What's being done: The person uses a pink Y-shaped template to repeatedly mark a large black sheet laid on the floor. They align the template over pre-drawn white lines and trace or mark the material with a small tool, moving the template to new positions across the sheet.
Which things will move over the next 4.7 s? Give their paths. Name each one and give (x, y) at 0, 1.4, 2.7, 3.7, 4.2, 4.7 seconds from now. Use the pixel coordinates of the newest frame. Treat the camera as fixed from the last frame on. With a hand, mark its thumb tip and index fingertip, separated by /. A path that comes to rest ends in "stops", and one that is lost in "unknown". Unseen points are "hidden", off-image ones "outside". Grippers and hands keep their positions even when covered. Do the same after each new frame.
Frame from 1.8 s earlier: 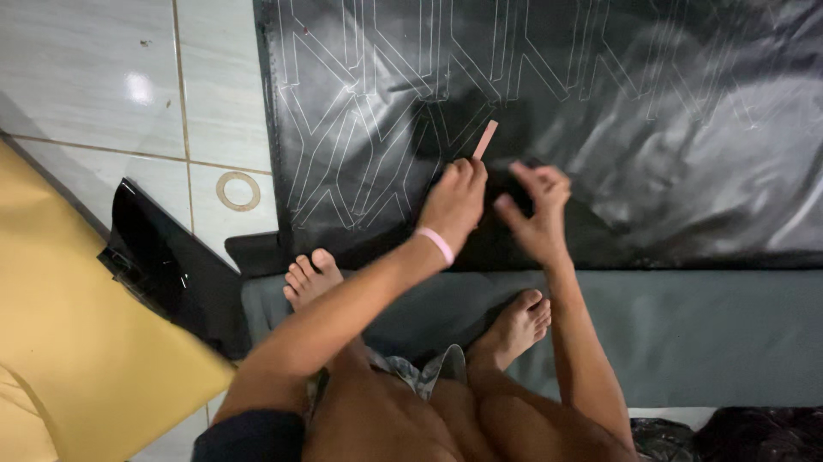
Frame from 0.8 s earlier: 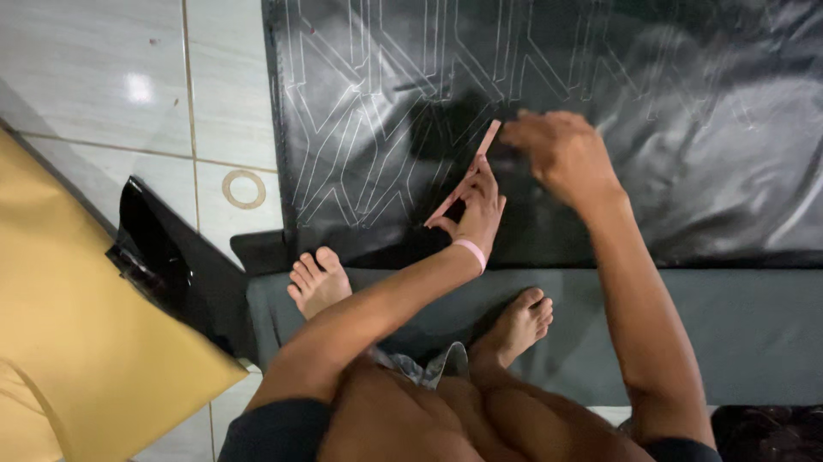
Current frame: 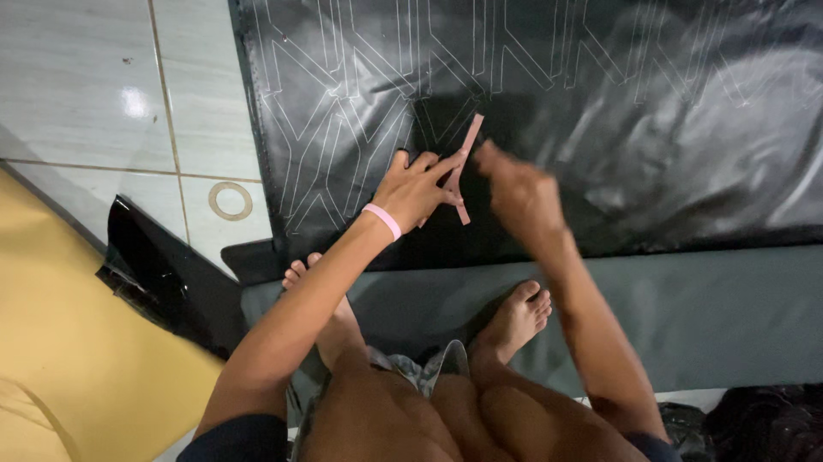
pink Y-shaped template: (458, 169) (454, 171) (457, 165) (533, 169) (535, 161) (536, 159)
left hand: (424, 212)/(457, 204) (416, 221)/(458, 176) (457, 170)/(450, 153) (521, 204)/(537, 183) (525, 196)/(539, 174) (524, 198)/(539, 174)
right hand: (496, 174)/(479, 155) (484, 203)/(476, 197) (675, 287)/(679, 279) outside outside outside

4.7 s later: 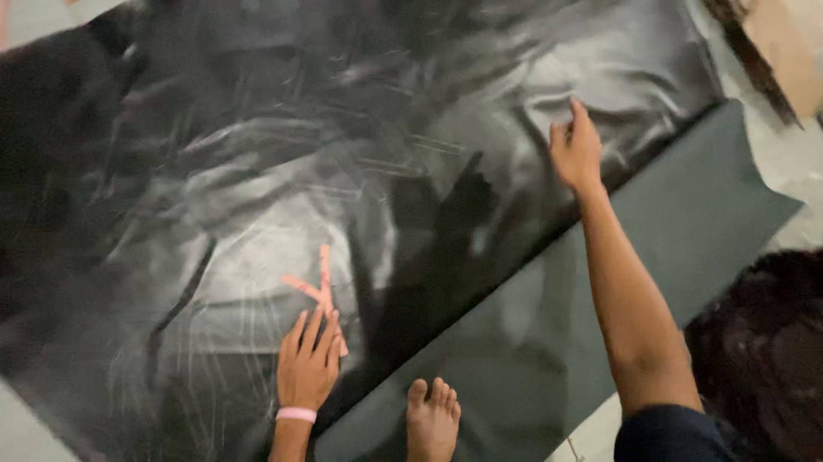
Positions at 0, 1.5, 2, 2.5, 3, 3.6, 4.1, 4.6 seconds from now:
pink Y-shaped template: (325, 299) (297, 296) (291, 297) (293, 296) (292, 297) (293, 299) (291, 293) (297, 289)
left hand: (338, 337)/(335, 311) (301, 348)/(276, 298) (301, 350)/(274, 299) (302, 350)/(276, 300) (302, 349)/(274, 301) (304, 353)/(276, 301) (299, 325)/(277, 290) (311, 326)/(304, 280)
right hand: (557, 120)/(573, 96) (314, 340)/(312, 278) (313, 341)/(307, 280) (316, 342)/(308, 279) (314, 343)/(305, 280) (313, 346)/(305, 281) (311, 328)/(313, 267) (297, 357)/(289, 371)

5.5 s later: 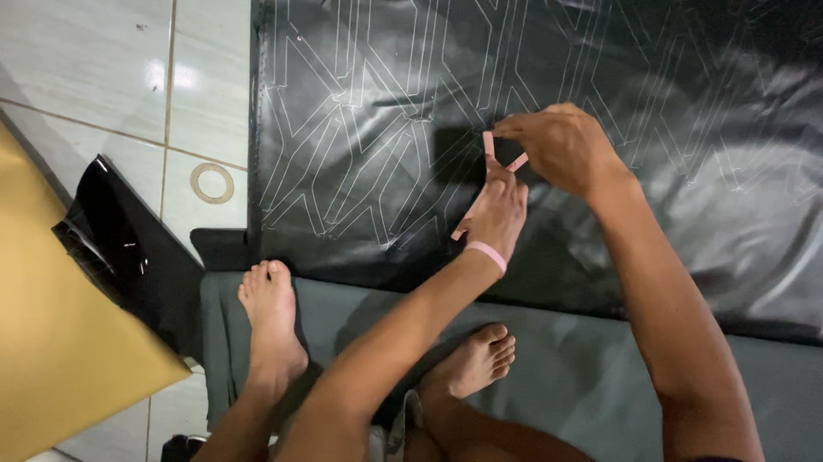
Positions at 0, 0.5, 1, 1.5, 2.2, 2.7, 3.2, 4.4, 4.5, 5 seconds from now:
pink Y-shaped template: (494, 176) (496, 182) (496, 179) (492, 180) (491, 181) (488, 181) (437, 149) (503, 209) stops
thin marking pen: hidden hidden (555, 142) (511, 190) (460, 246) (464, 247) hidden hidden hidden hidden
left hand: (486, 207)/(499, 179) (484, 187)/(501, 167) (474, 181)/(528, 155) (457, 230)/(513, 168) (456, 229)/(511, 166) (451, 228)/(505, 165) (467, 147)/(451, 147) (471, 237)/(510, 193) stops
right hand: (529, 144)/(502, 127) (526, 203)/(509, 181) (579, 159)/(566, 142) (512, 217)/(495, 205) (485, 273)/(468, 265) (489, 272)/(476, 265) (570, 284)/(562, 278) (502, 252)/(515, 220) (503, 256)/(520, 221) (503, 255)/(512, 228)

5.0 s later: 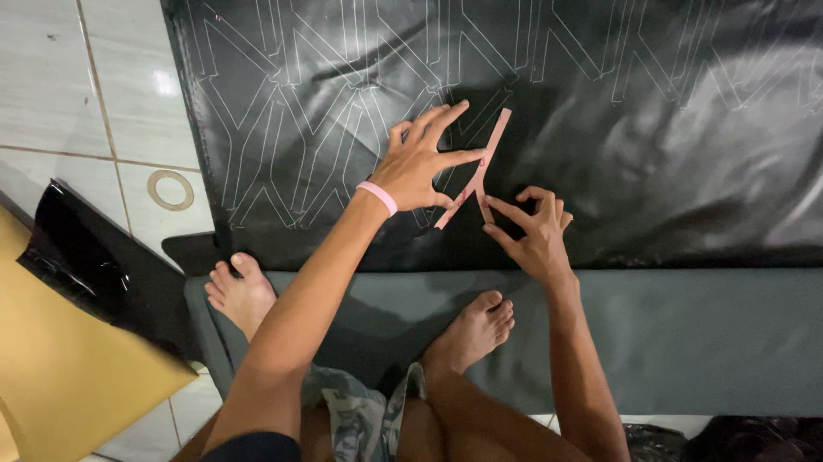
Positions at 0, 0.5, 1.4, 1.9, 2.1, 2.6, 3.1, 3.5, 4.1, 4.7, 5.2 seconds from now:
pink Y-shaped template: (478, 177) (478, 177) (487, 161) (481, 165) (481, 162) (484, 164) (483, 169) stops
thin marking pen: hidden hidden hidden hidden hidden hidden (525, 116) (490, 171) (450, 233) (479, 229) (506, 226)
left hand: (446, 217)/(483, 162) (447, 216)/(482, 164) (469, 189)/(480, 167) (467, 208)/(505, 171) (473, 209)/(508, 173) (442, 202)/(493, 175) (480, 200)/(489, 198) (454, 202)/(478, 199) (448, 205)/(474, 200) (451, 203)/(482, 188) (455, 200)/(479, 192)
right hand: (486, 229)/(492, 200) (483, 228)/(491, 200) (488, 228)/(495, 197) (466, 223)/(438, 220) (463, 222)/(437, 218) (547, 128)/(525, 115) (560, 134)/(543, 117) (524, 255)/(507, 239) (481, 255)/(464, 247) (515, 229)/(504, 224) (531, 238)/(519, 227)

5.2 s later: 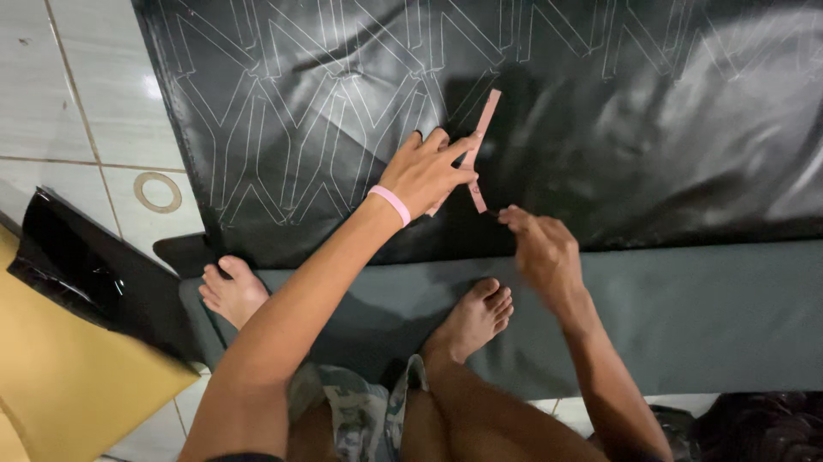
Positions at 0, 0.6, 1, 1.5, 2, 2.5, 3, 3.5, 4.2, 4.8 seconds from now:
pink Y-shaped template: (469, 159) (442, 149) (542, 177) (543, 172) (529, 165) (499, 149) (501, 160) stops
thin marking pen: (495, 214) hidden hidden hidden hidden (613, 214) (608, 201) (598, 199) (600, 202) (600, 196)
left hand: (442, 191)/(466, 181) (446, 156)/(444, 146) (527, 203)/(539, 200) (527, 220)/(553, 178) (513, 206)/(537, 161) (504, 194)/(505, 145) (462, 175)/(464, 138) (478, 201)/(487, 143) (465, 168)/(478, 144) (472, 200)/(482, 140)
right hand: (522, 225)/(508, 215) (614, 268)/(611, 263) (594, 259)/(594, 253) (592, 256)/(592, 251) (585, 245)/(584, 242) (554, 199)/(555, 192) (536, 210)/(535, 192) (526, 210)/(526, 192) (525, 211)/(525, 194) (537, 210)/(528, 189)

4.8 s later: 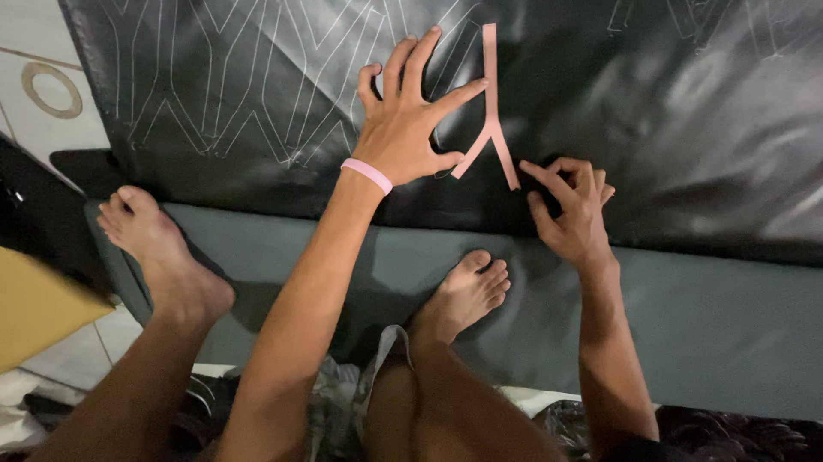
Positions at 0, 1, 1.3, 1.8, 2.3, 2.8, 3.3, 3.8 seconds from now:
left hand: (455, 169)/(482, 90) (443, 115)/(487, 92) (467, 165)/(494, 88) (462, 174)/(490, 82) (459, 177)/(490, 86) (461, 176)/(490, 87) (455, 168)/(485, 81) (453, 152)/(487, 101)
right hand: (530, 195)/(526, 167) (523, 199)/(524, 181) (526, 194)/(526, 175) (522, 188)/(528, 166) (520, 191)/(526, 169) (523, 190)/(527, 169) (519, 188)/(524, 168) (571, 110)/(553, 84)

